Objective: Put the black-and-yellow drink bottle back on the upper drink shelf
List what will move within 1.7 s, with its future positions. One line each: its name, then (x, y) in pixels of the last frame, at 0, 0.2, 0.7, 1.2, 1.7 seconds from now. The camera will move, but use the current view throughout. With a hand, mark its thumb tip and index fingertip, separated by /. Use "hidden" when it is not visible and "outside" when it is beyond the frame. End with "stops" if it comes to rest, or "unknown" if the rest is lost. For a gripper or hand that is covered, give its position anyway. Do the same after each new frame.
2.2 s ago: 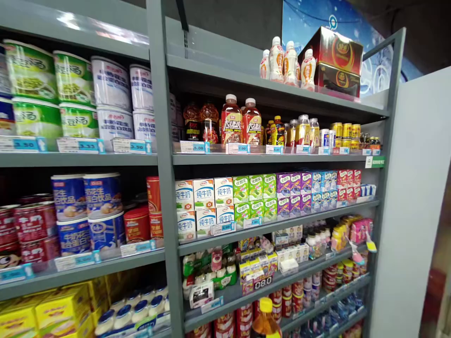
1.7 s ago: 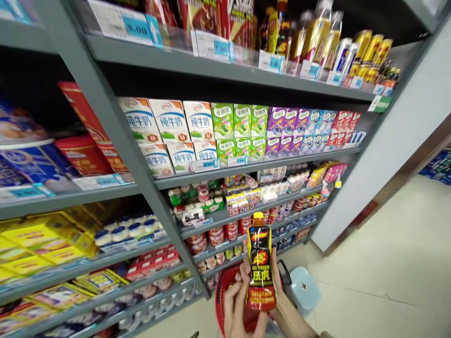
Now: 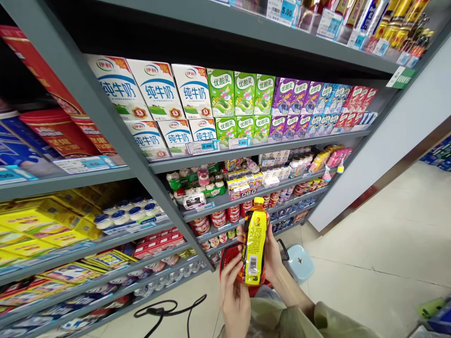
black-and-yellow drink bottle: (254, 244) (253, 244) (253, 247) (252, 248) (263, 250)
left hand: (240, 276)/(242, 263) (240, 276)/(235, 263) (243, 273)/(235, 258) (243, 275)/(233, 259) (256, 303)/(272, 286)
right hand: (265, 224)/(241, 227) (268, 227)/(246, 222) (276, 220)/(257, 212) (267, 216)/(249, 213) (268, 216)/(253, 220)

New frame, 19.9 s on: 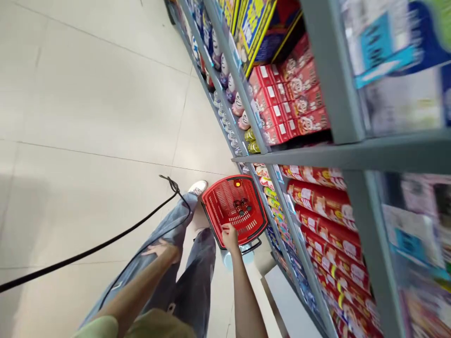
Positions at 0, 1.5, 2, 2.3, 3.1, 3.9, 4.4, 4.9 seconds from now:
black-and-yellow drink bottle: (237, 189) (234, 188) (231, 201) (228, 215) outside hidden hidden hidden
right hand: (224, 233)/(222, 227) (232, 187)/(233, 187) unknown

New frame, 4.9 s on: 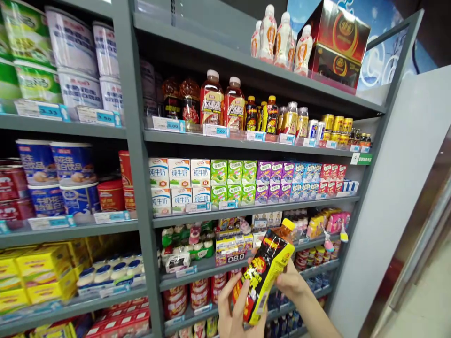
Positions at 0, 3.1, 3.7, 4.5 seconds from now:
black-and-yellow drink bottle: (264, 271) (275, 90) (270, 95) (259, 108)
right hand: (278, 283)/(263, 248) (274, 88)/(290, 59) (269, 91)/(282, 69) (257, 107)/(260, 88)

